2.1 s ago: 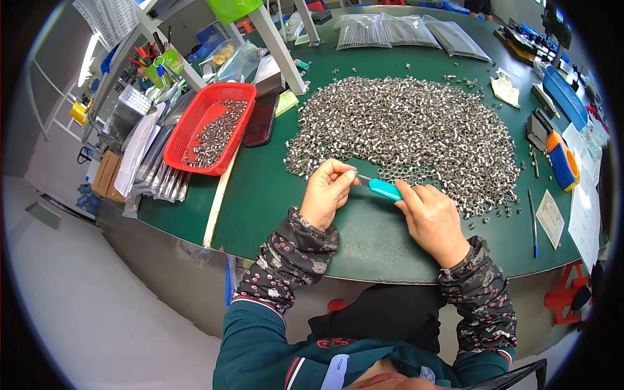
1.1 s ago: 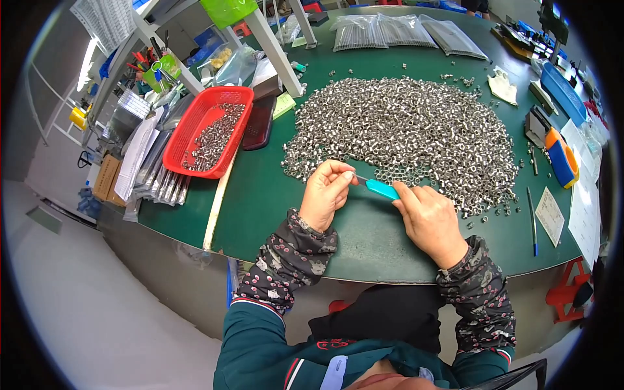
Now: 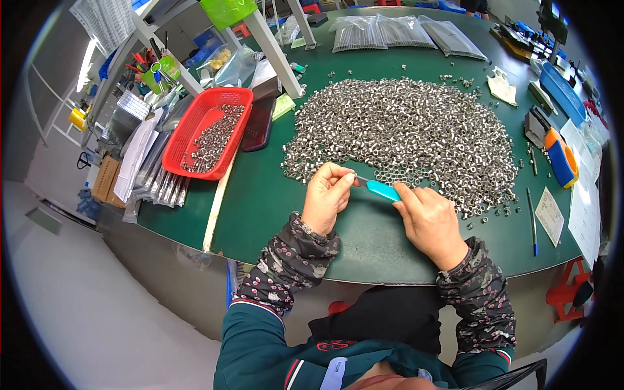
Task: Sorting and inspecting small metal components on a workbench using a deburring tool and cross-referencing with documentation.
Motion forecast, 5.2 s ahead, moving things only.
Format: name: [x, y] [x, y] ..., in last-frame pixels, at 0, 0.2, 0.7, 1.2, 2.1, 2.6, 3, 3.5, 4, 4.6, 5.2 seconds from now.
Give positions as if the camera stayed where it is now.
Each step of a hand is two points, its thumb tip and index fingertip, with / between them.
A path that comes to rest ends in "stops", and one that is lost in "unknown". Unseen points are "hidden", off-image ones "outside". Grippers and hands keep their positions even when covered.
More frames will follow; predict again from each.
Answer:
teal utility knife: [388, 192] [397, 183] [432, 151] [423, 157] [395, 187] [394, 190] [393, 190] [392, 193] [395, 186] [390, 192] [391, 193]
small metal ring: hidden hidden hidden [396, 198] [357, 174] [357, 176] stops
left hand: [350, 177]/[349, 175] [352, 178]/[352, 175] [378, 193]/[375, 193] [391, 206]/[385, 197] [351, 174]/[355, 172] [352, 175]/[357, 170] [353, 175]/[358, 174] stops
right hand: [400, 206]/[400, 186] [405, 201]/[406, 180] [438, 167]/[444, 148] [430, 172]/[435, 151] [405, 201]/[406, 181] [405, 202]/[405, 184] [403, 203]/[405, 185] [402, 206]/[404, 189] [405, 203]/[406, 182] [402, 206]/[404, 183] [402, 208]/[403, 188]

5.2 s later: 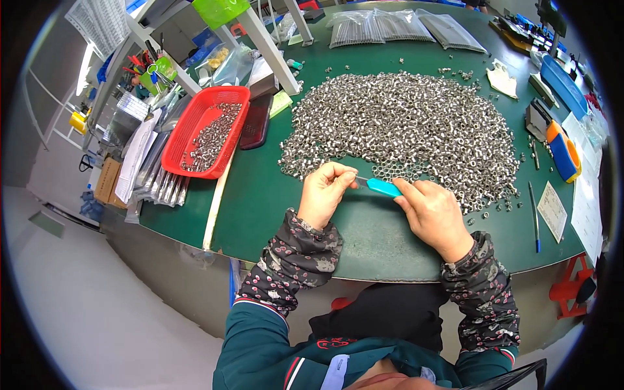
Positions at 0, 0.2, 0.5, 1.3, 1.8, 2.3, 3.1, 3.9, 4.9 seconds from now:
teal utility knife: [388, 189] [390, 181] [387, 188] [388, 188] [397, 177] [392, 183] stops
right hand: [400, 204]/[401, 184] [402, 197]/[404, 174] [399, 202]/[399, 184] [400, 203]/[400, 181] [405, 193]/[407, 171] [402, 198]/[404, 179] [401, 200]/[400, 184] [400, 201]/[402, 179] [399, 200]/[401, 179]

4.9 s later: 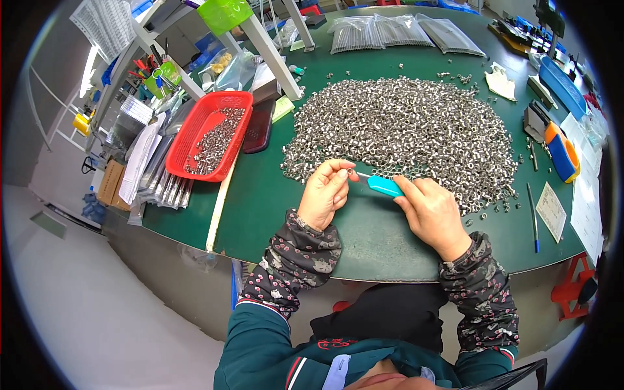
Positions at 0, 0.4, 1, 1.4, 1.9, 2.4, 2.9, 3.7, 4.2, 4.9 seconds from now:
small metal ring: [350, 171] [353, 174] [354, 174] [354, 175] [354, 180] [353, 179] [353, 179] [353, 181] [352, 184] [351, 194]
left hand: [344, 172]/[351, 165] [348, 174]/[351, 168] [348, 175]/[352, 168] [348, 174]/[351, 170] [349, 176]/[354, 173] [349, 175]/[354, 175] [350, 175]/[355, 177] [349, 174]/[354, 181] [349, 174]/[352, 186] [350, 183]/[349, 196]

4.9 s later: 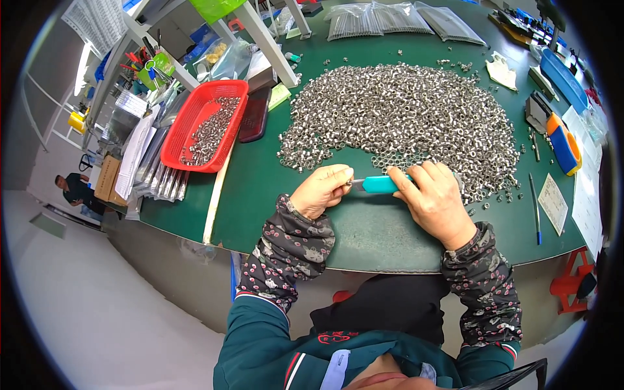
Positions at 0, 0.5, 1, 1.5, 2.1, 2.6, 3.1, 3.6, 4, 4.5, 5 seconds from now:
teal utility knife: [385, 184] [388, 182] [388, 178] [387, 181] [388, 178] [394, 173] [394, 193] [425, 147] [416, 152] [391, 176] [389, 181]
small metal ring: [350, 181] [353, 185] [351, 165] [353, 169] [352, 171] [353, 166] [330, 152] hidden hidden hidden hidden
small metal ring: hidden hidden hidden hidden hidden hidden hidden hidden [381, 167] [350, 164] [353, 168]
left hand: [349, 171]/[349, 184] [353, 173]/[352, 187] [345, 164]/[349, 161] [348, 168]/[350, 163] [347, 168]/[351, 166] [346, 165]/[353, 168] [322, 149]/[330, 152] [378, 180]/[378, 174] [380, 171]/[375, 169] [342, 164]/[349, 163] [346, 165]/[353, 164]
right hand: [402, 194]/[395, 170] [413, 187]/[397, 167] [400, 191]/[399, 171] [400, 194]/[396, 174] [403, 191]/[397, 166] [408, 187]/[405, 160] [414, 193]/[407, 175] [434, 162]/[436, 137] [427, 166]/[429, 142] [402, 190]/[403, 166] [401, 194]/[400, 174]

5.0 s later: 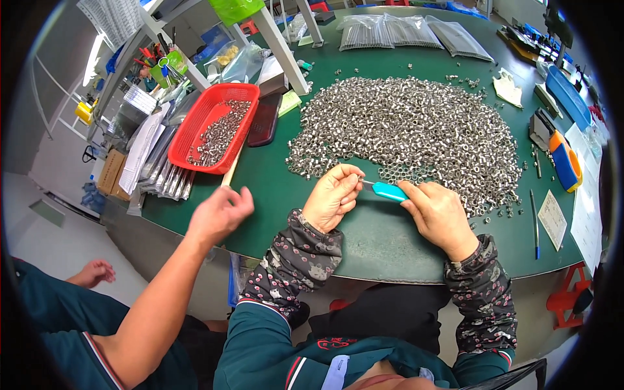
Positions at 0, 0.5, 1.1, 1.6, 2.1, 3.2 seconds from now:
small metal ring: [360, 178] [358, 181] [358, 181] [359, 183] [357, 184] [356, 204]
left hand: [353, 175]/[359, 175] [352, 176]/[358, 177] [352, 176]/[359, 179] [353, 175]/[357, 181] [353, 176]/[357, 184] [358, 195]/[353, 208]

